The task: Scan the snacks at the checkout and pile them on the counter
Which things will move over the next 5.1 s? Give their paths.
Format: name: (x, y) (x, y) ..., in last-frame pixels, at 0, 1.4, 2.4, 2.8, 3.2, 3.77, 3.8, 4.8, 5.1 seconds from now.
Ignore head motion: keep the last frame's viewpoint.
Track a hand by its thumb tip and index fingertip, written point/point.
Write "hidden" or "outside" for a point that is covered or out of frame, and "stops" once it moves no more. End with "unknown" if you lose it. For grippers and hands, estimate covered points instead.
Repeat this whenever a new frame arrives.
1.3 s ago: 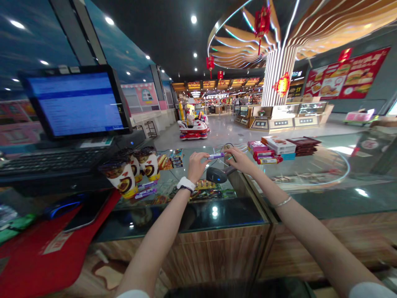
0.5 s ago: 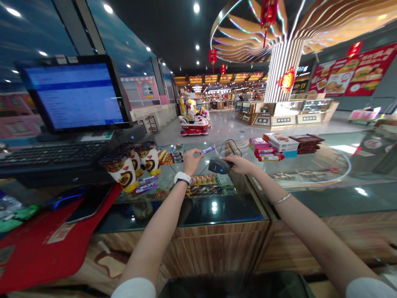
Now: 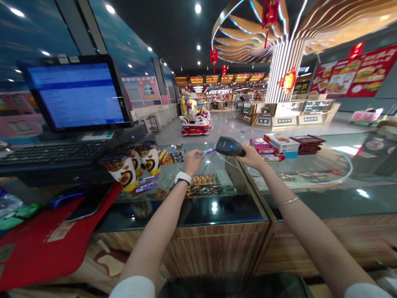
black barcode scanner: (230, 147) (221, 161) (214, 170) (218, 167) stops
purple candy stick: (208, 151) (205, 152) (210, 151) (219, 151) (238, 149) (297, 153) (299, 154) (305, 165) (297, 162)
left hand: (204, 156)/(203, 154) (201, 157)/(200, 155) (204, 156)/(204, 154) (212, 156)/(212, 153) (231, 155)/(231, 152) (280, 165)/(284, 156) (283, 165)/(286, 156) (296, 169)/(295, 163) (294, 169)/(288, 161)
right hand: (234, 157)/(230, 150) (230, 168)/(222, 159) (227, 166)/(216, 157) (225, 156)/(221, 150) (244, 150)/(240, 147) (298, 158)/(294, 155) (300, 159)/(296, 156) (302, 167)/(295, 162) (295, 165)/(292, 159)

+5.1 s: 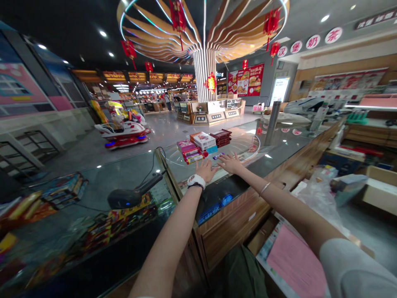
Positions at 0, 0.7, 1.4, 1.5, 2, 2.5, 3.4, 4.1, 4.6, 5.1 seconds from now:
purple candy stick: outside outside outside outside outside outside outside outside (46, 238) (115, 186)
left hand: (217, 167)/(213, 161) (218, 167)/(213, 161) (209, 168)/(205, 158) (204, 170)/(200, 158) (164, 192)/(158, 174) (90, 250)/(84, 228) outside outside (30, 254)/(42, 241) (106, 196)/(111, 188)
right hand: (218, 163)/(216, 157) (216, 159)/(214, 153) (214, 160)/(212, 150) (210, 160)/(208, 150) (172, 188)/(166, 171) (103, 243)/(90, 223) outside (16, 295)/(10, 296) (75, 224)/(68, 224) (127, 184)/(123, 182)

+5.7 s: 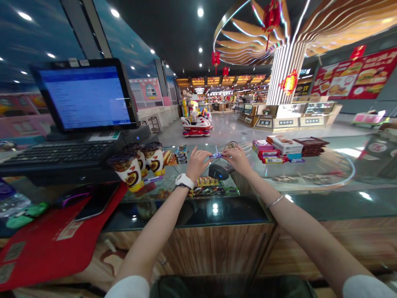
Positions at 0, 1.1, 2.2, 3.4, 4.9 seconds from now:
black barcode scanner: (219, 171) (219, 171) (225, 159) (220, 173) (216, 168)
purple candy stick: (216, 156) (210, 153) (209, 154) (209, 153) (291, 159)
left hand: (211, 159)/(212, 157) (204, 158)/(204, 158) (203, 159)/(203, 158) (203, 158)/(203, 158) (278, 165)/(281, 162)
right hand: (223, 156)/(220, 156) (231, 174)/(220, 167) (230, 167)/(229, 158) (231, 175)/(219, 169) (288, 162)/(286, 161)

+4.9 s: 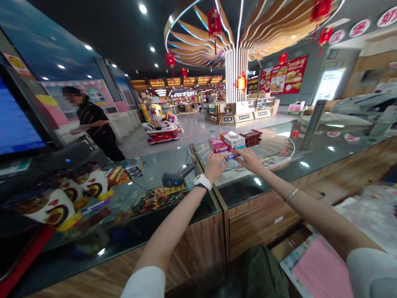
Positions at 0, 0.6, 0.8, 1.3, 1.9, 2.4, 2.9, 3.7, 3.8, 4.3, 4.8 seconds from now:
purple candy stick: (231, 156) (246, 152) (246, 150) (246, 149) (245, 154) stops
purple candy stick: (94, 207) (94, 207) (94, 207) (94, 207) (94, 207) (94, 207) (94, 207) (94, 207) (94, 207) (101, 210) (107, 213)
left hand: (226, 162)/(229, 159) (247, 162)/(247, 157) (245, 160)/(246, 156) (245, 158)/(245, 154) (247, 159)/(245, 157) (246, 157)/(244, 151) (235, 162)/(234, 153) (164, 195)/(162, 182) (155, 201)/(153, 187) (109, 223)/(109, 207) (106, 225)/(105, 213)
right hand: (234, 158)/(233, 157) (251, 155)/(249, 153) (249, 154)/(247, 152) (251, 154)/(246, 152) (250, 154)/(245, 152) (249, 155)/(245, 149) (238, 160)/(233, 152) (174, 192)/(166, 180) (165, 197)/(157, 185) (123, 216)/(113, 204) (116, 221)/(105, 211)

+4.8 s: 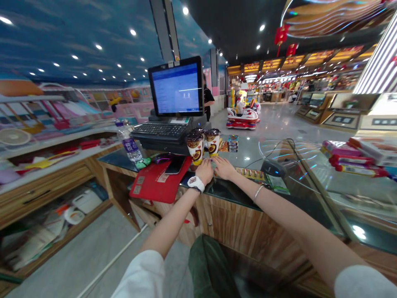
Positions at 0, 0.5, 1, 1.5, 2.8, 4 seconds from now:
purple candy stick: (214, 161) (216, 164) (223, 166) (246, 153) (280, 145) (276, 147)
left hand: (211, 168)/(210, 160) (211, 168)/(213, 159) (218, 169)/(221, 166) (242, 156)/(243, 152) (269, 149)/(273, 143) (269, 149)/(272, 147)
right hand: (216, 168)/(211, 159) (218, 167)/(216, 164) (229, 168)/(226, 168) (253, 156)/(246, 153) (281, 148)/(279, 147) (281, 149)/(276, 145)

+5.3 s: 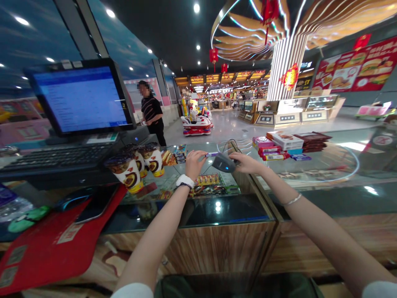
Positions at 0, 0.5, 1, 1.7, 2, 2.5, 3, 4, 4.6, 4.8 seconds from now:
black barcode scanner: (224, 163) (231, 154) (227, 156) (223, 157) (220, 168) (219, 170) (218, 166) stops
purple candy stick: (212, 155) (211, 152) (209, 153) (208, 152) (210, 152) (213, 153) (219, 157) (282, 149) (303, 145) (301, 145)
left hand: (206, 156)/(208, 155) (204, 156)/(205, 156) (203, 158)/(205, 158) (203, 157)/(205, 156) (204, 156)/(205, 156) (206, 156)/(207, 157) (211, 159)/(214, 159) (273, 153)/(274, 148) (295, 147)/(297, 148) (296, 145)/(297, 146)
right hand: (234, 169)/(223, 162) (235, 162)/(231, 155) (233, 165)/(229, 156) (233, 166)/(224, 155) (232, 172)/(221, 165) (230, 170)/(219, 163) (226, 159)/(222, 156) (287, 150)/(284, 149) (311, 154)/(305, 146) (311, 154)/(305, 145)

